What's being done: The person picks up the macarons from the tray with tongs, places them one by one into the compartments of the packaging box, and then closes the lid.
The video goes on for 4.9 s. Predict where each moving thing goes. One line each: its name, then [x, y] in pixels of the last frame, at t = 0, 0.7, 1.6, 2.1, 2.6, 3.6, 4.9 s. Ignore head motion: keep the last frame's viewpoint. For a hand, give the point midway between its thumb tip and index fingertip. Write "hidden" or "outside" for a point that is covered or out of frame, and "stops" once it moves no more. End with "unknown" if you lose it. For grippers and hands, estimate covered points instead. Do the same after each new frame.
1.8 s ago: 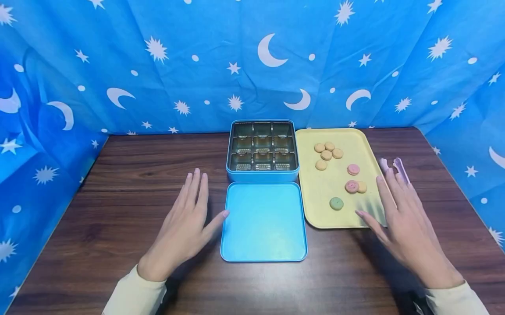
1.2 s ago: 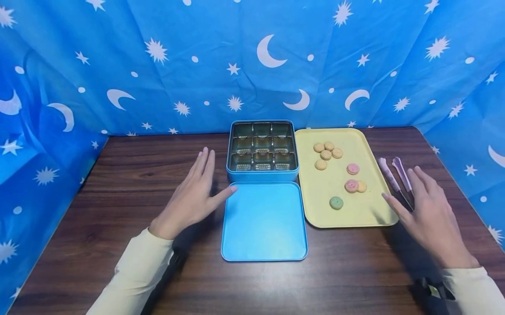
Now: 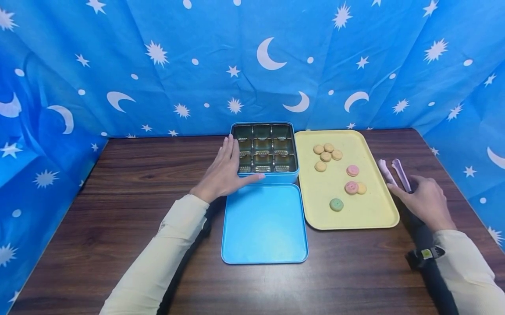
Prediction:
pink tongs: [398, 178] [398, 178] [396, 179] [381, 188] [366, 202] [359, 213] [354, 192]
green macaron: [336, 205] [336, 205] [336, 205] [336, 205] [336, 205] [337, 205] [335, 183]
right hand: [384, 181] [385, 185] [383, 183] [370, 194] [355, 207] [349, 216] [346, 197]

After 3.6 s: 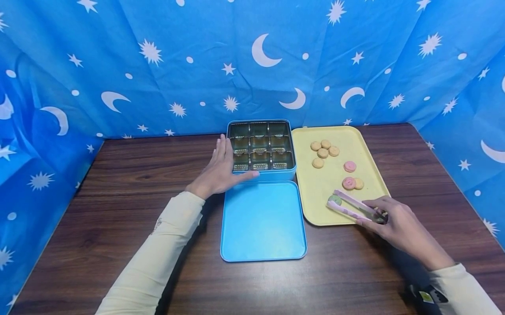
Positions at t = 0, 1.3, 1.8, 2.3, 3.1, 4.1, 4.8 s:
pink tongs: [356, 208] [351, 187] [338, 170] [319, 165] [304, 164] [318, 163] [356, 180]
green macaron: [335, 201] [332, 180] [319, 162] [300, 157] [287, 157] [280, 165] [280, 165]
right hand: [346, 212] [343, 193] [329, 175] [312, 170] [298, 170] [311, 167] [348, 184]

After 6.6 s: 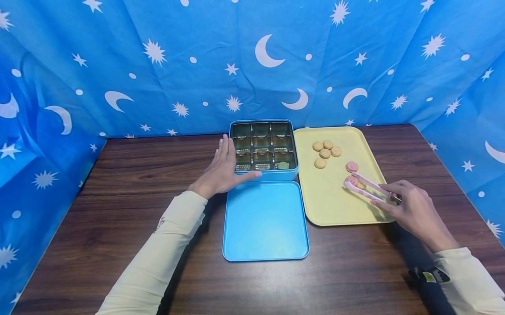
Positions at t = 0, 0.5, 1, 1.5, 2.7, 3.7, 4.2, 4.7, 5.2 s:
pink tongs: [372, 190] [366, 182] [355, 170] [338, 158] [286, 158] [305, 157] [344, 167] [371, 184] [379, 192]
pink macaron: [351, 181] [347, 174] [336, 163] [321, 152] [269, 154] [264, 167] stops
right hand: [363, 195] [359, 188] [348, 176] [331, 164] [281, 163] [298, 161] [337, 173] [364, 189] [370, 193]

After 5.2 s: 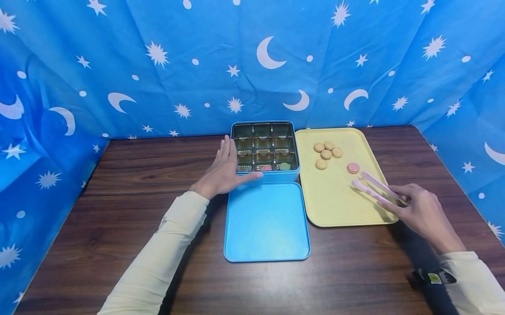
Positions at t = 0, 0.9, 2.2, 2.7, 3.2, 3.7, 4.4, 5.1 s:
pink tongs: [380, 192] [379, 193] [336, 165] [305, 157] [277, 157] [265, 159] [265, 160] [313, 154]
yellow macaron: [360, 185] [360, 185] [318, 159] [289, 153] [262, 154] [251, 157] [242, 168] [242, 168]
right hand: [370, 194] [371, 196] [328, 170] [298, 160] [271, 160] [259, 162] [260, 163] [306, 159]

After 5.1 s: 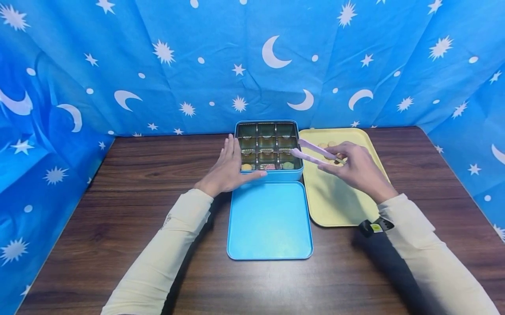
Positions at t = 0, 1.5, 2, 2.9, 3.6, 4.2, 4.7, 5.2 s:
pink tongs: [317, 154] [372, 173] [372, 174] [365, 164] [325, 149] [301, 147] stops
pink macaron: hidden [357, 166] [357, 166] [349, 156] [310, 143] [286, 142] [283, 143] [285, 150]
right hand: [310, 159] [363, 177] [365, 180] [357, 170] [319, 155] [294, 152] stops

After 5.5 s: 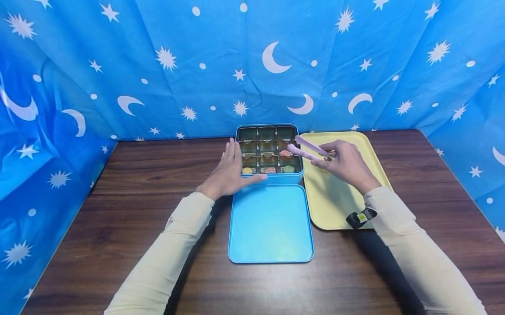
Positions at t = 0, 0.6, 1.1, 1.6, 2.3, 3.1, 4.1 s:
pink tongs: [310, 150] [336, 164] [342, 171] [341, 173] [341, 171] [329, 152] [288, 149]
yellow macaron: [325, 167] [325, 167] [325, 167] [325, 166] [326, 164] [314, 145] [274, 144]
right hand: [304, 156] [328, 168] [334, 173] [333, 176] [334, 174] [322, 156] [282, 154]

